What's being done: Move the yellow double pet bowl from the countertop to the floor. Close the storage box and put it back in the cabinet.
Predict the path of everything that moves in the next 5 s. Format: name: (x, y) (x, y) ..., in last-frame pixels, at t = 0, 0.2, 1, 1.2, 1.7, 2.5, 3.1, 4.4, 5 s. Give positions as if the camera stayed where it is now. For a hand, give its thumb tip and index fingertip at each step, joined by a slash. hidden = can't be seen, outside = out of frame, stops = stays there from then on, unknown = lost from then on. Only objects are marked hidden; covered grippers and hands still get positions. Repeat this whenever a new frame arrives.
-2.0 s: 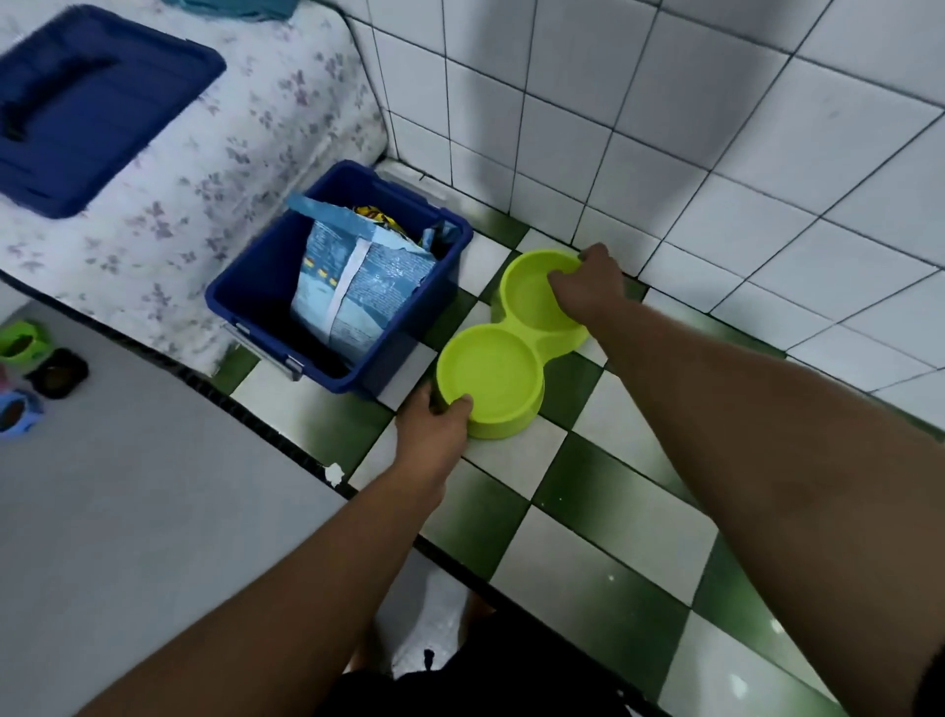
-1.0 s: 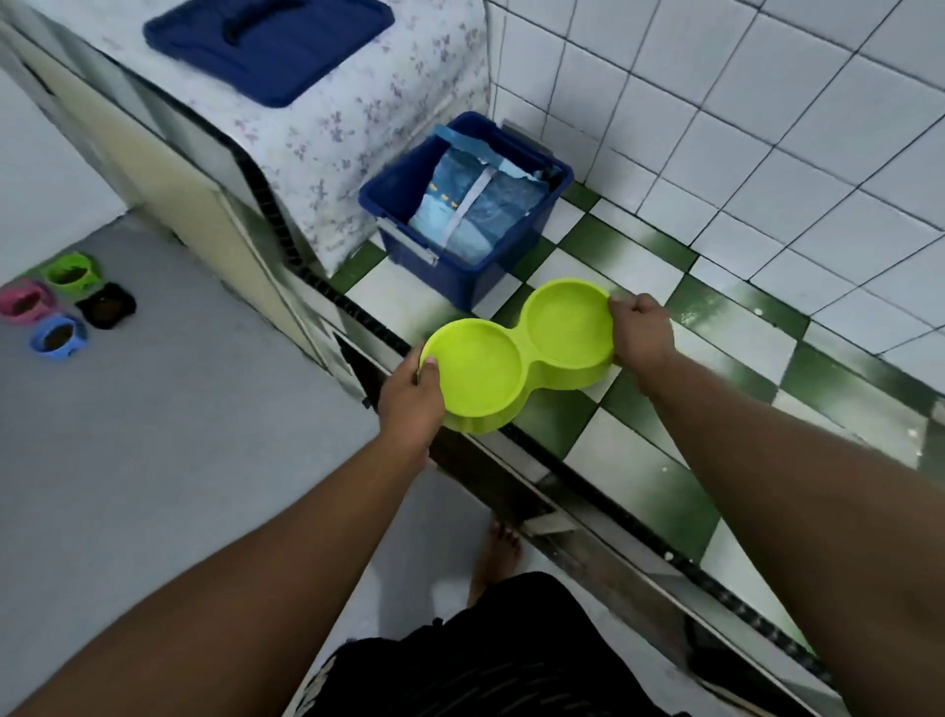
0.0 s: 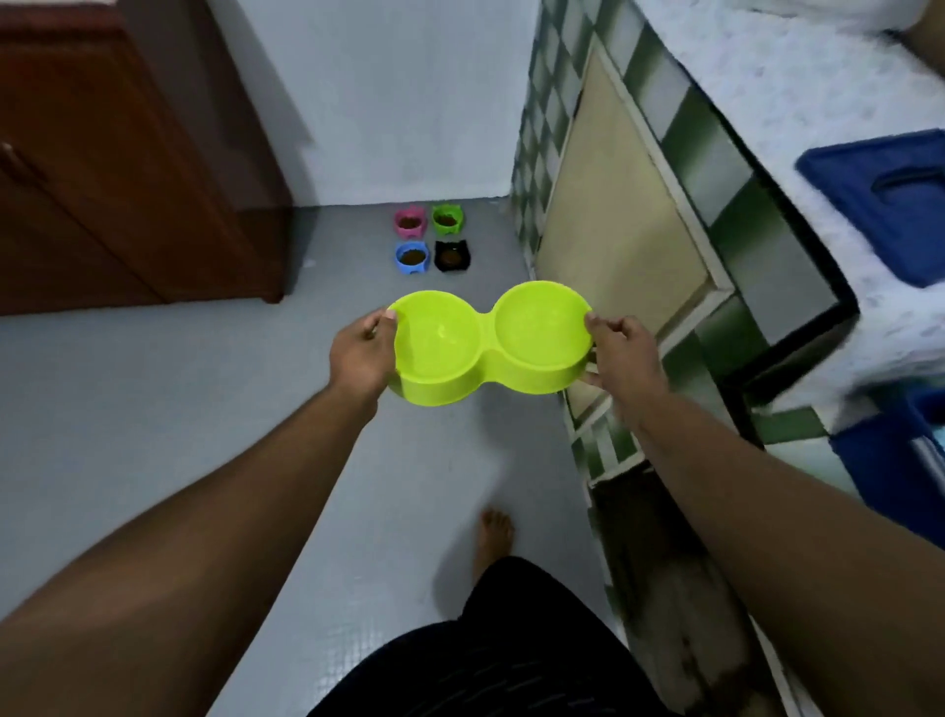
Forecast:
yellow double pet bowl: (489, 339) (439, 274) (352, 162) (350, 180) (360, 228) (363, 243) stops
left hand: (391, 313)/(401, 319) (347, 263)/(355, 267) (296, 159)/(298, 167) (307, 184)/(307, 187) (341, 246)/(337, 246) (358, 250)/(358, 263) (364, 218)/(345, 219) (418, 156)/(410, 145) (481, 215)/(481, 197)
right hand: (587, 316)/(593, 333) (519, 242)/(528, 253) (392, 127)/(396, 134) (382, 150)/(386, 156) (371, 197)/(372, 199) (374, 220)/(365, 217) (371, 196)/(374, 191) (466, 139)/(473, 131) (514, 197)/(529, 191)

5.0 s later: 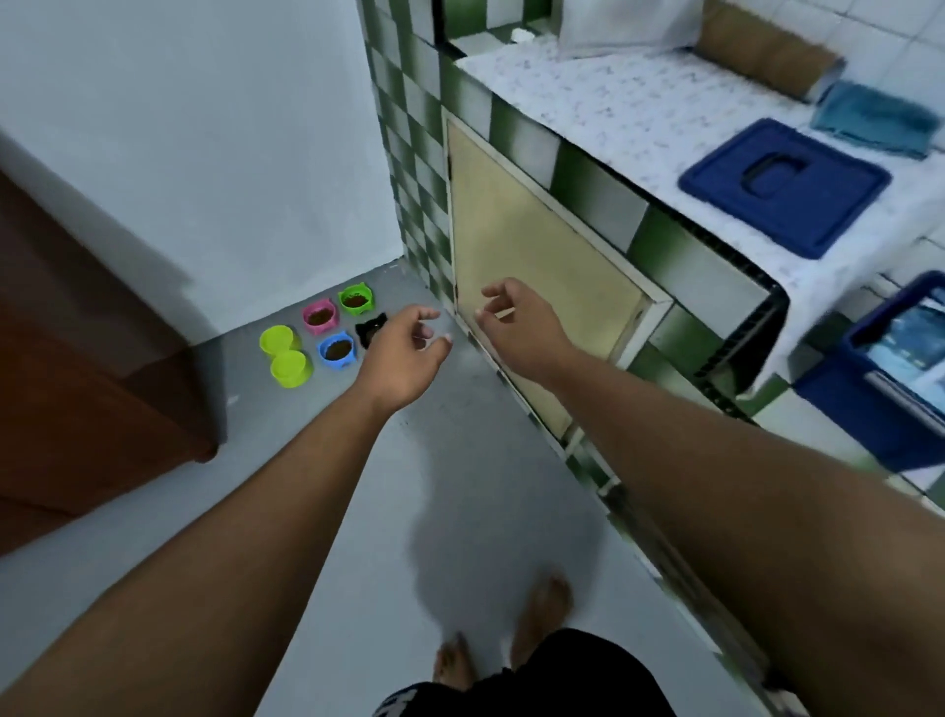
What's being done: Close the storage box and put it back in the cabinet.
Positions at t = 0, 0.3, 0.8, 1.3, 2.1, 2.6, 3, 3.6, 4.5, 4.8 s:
blue box lid with black handle: (784, 183) (784, 183) (784, 183) (784, 183) (794, 187) (775, 195) (846, 211) outside (942, 366) (944, 368)
left hand: (450, 335)/(441, 317) (552, 364)/(542, 343) (788, 427)/(771, 407) (874, 320)/(857, 303) (749, 174)/(730, 161) (735, 172)/(708, 163) (780, 165)/(780, 160) (911, 259)/(907, 251) (882, 325)/(866, 310) (862, 336)/(879, 329)
right hand: (477, 310)/(485, 296) (586, 343)/(594, 326) (853, 426)/(852, 406) outside (890, 184)/(906, 181) (866, 182)/(886, 168) outside outside outside outside

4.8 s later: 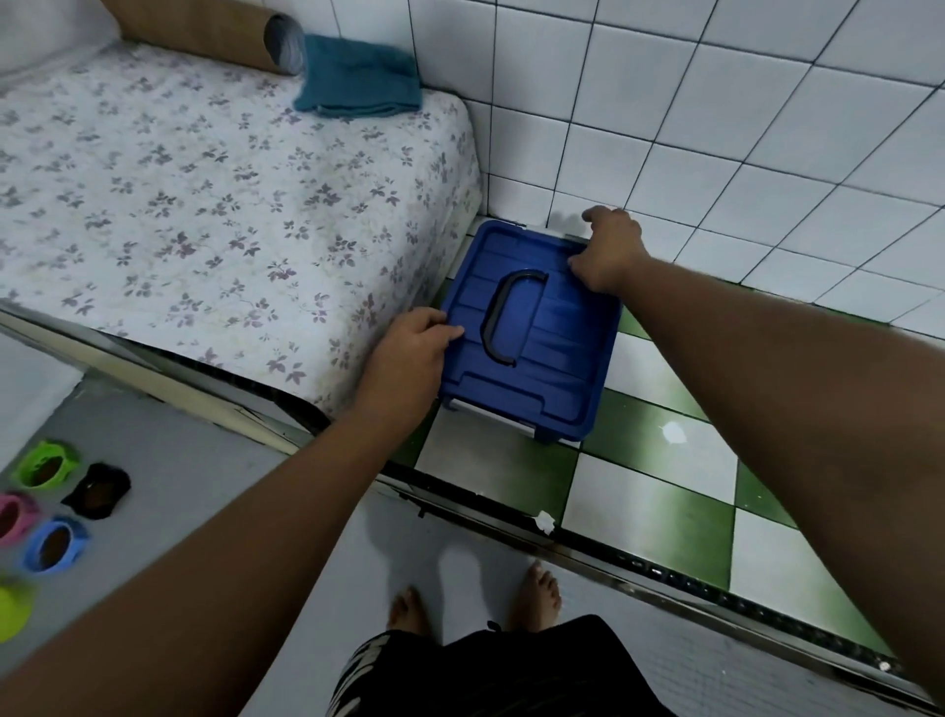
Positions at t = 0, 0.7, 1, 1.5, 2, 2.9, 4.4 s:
blue box lid with black handle: (529, 327) (532, 329) (530, 329) (528, 328) (528, 332) (505, 439) outside
blue storage box: (520, 377) (520, 377) (520, 377) (520, 377) (523, 364) (516, 435) outside
left hand: (434, 349)/(449, 329) (474, 422)/(451, 340) (473, 422)/(452, 338) (489, 413)/(461, 329) (487, 414)/(447, 338) (506, 463)/(399, 423) outside/(384, 625)
right hand: (575, 263)/(591, 217) (541, 246)/(563, 237) (550, 249)/(558, 240) (548, 253)/(557, 243) (547, 252)/(559, 244) (564, 308)/(555, 277) outside/(588, 664)

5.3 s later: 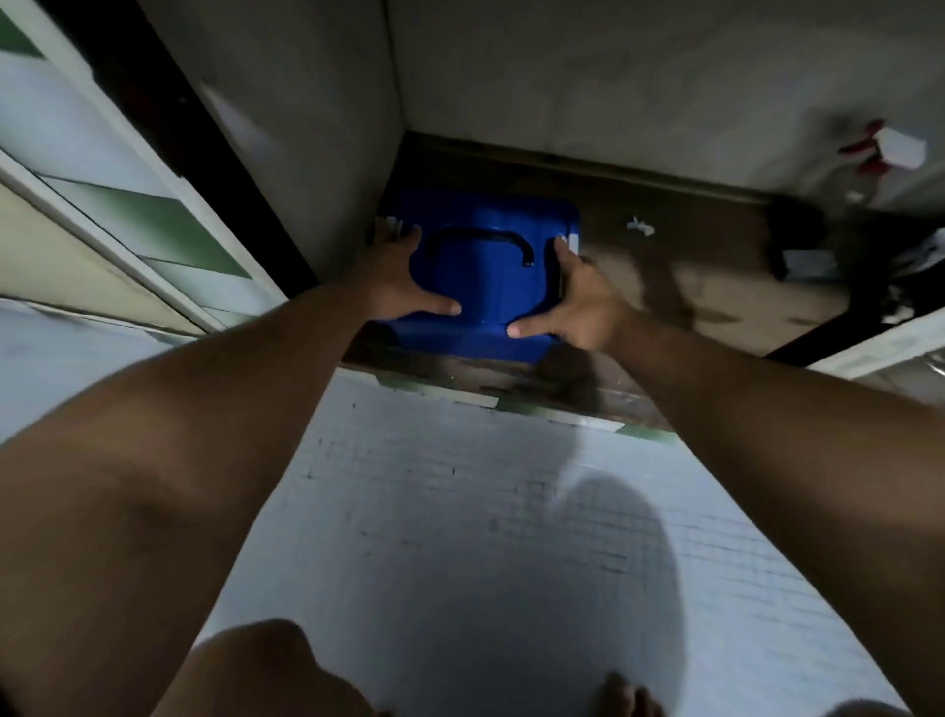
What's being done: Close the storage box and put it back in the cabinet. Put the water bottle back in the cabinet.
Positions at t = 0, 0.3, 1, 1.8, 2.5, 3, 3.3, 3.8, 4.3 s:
blue box lid with black handle: (478, 263) (475, 260) (498, 245) stops
blue storage box: (475, 313) (471, 305) (505, 291) stops
right hand: (512, 339)/(557, 247) (510, 331)/(531, 267) (486, 268)/(546, 190) unknown

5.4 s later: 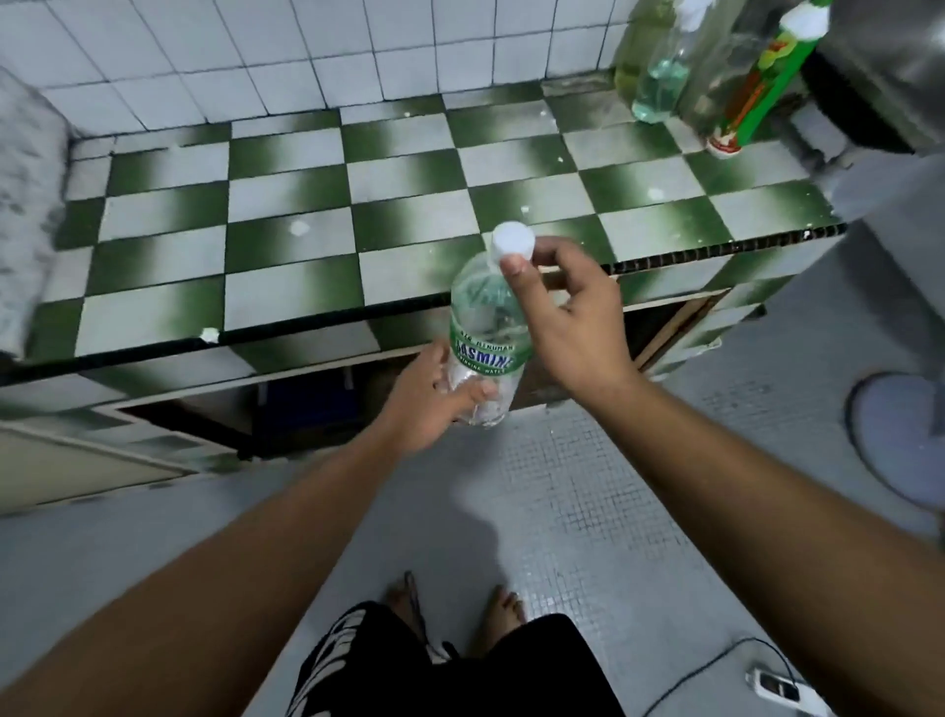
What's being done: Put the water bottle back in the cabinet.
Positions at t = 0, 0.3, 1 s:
clear water bottle with green label: (490, 334) (414, 434) (388, 382)
left hand: (495, 389)/(476, 350) (423, 468)/(412, 439) (397, 402)/(386, 386)
right hand: (511, 253)/(513, 258) (406, 389)/(415, 384) (381, 369)/(387, 364)

